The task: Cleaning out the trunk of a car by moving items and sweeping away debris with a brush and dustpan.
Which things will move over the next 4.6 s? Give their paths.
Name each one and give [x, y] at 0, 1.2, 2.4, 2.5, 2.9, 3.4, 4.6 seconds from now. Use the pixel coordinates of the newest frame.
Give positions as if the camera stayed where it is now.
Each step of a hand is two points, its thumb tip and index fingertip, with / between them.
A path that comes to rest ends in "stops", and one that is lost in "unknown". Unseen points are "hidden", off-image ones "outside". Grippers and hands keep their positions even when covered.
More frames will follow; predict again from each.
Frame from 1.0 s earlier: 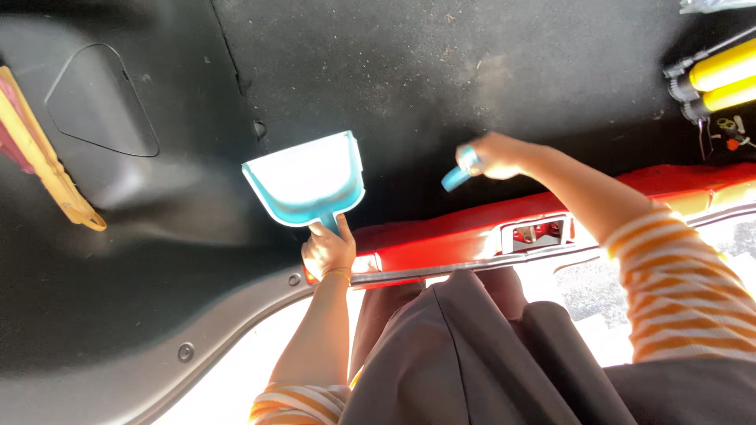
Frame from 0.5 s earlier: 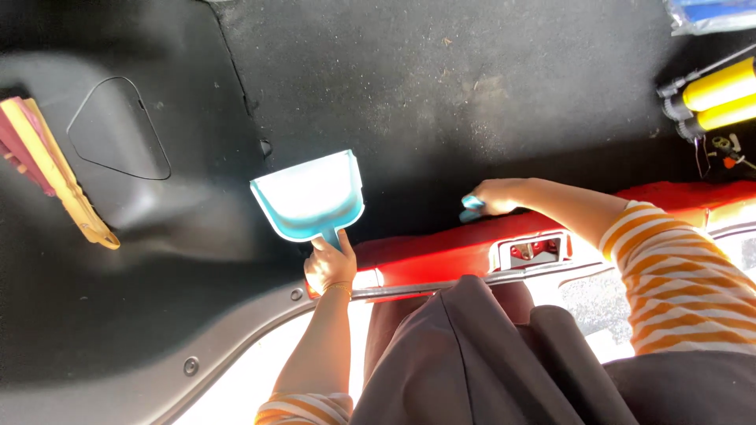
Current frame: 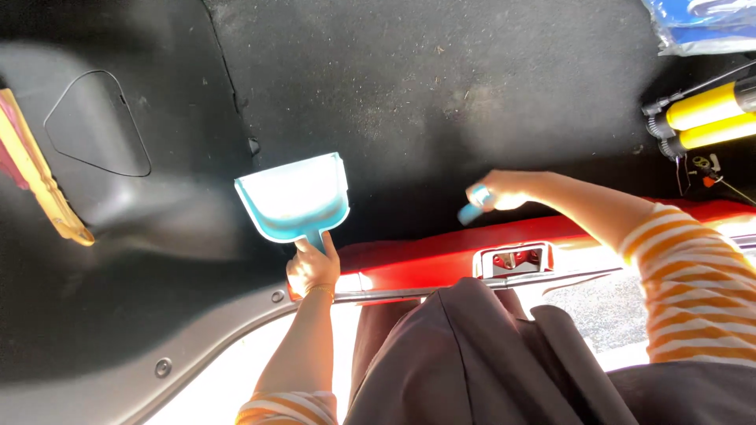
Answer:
light blue dustpan: [294, 199] [343, 200] [351, 161] [351, 161] [350, 176] [354, 180] [342, 166]
light blue hand brush: [474, 208] [527, 26] [435, 15] [387, 76] [499, 66] [468, 104] [383, 10]
left hand: [326, 237]/[304, 245] [336, 240]/[321, 237] [346, 204]/[334, 199] [346, 203]/[334, 199] [340, 217]/[330, 207] [340, 220]/[330, 208] [338, 208]/[327, 204]
right hand: [488, 203]/[480, 198] [515, 46]/[525, 23] [423, 65]/[417, 67] [403, 95]/[399, 92] [483, 106]/[476, 104] [461, 138]/[453, 134] [391, 49]/[383, 51]

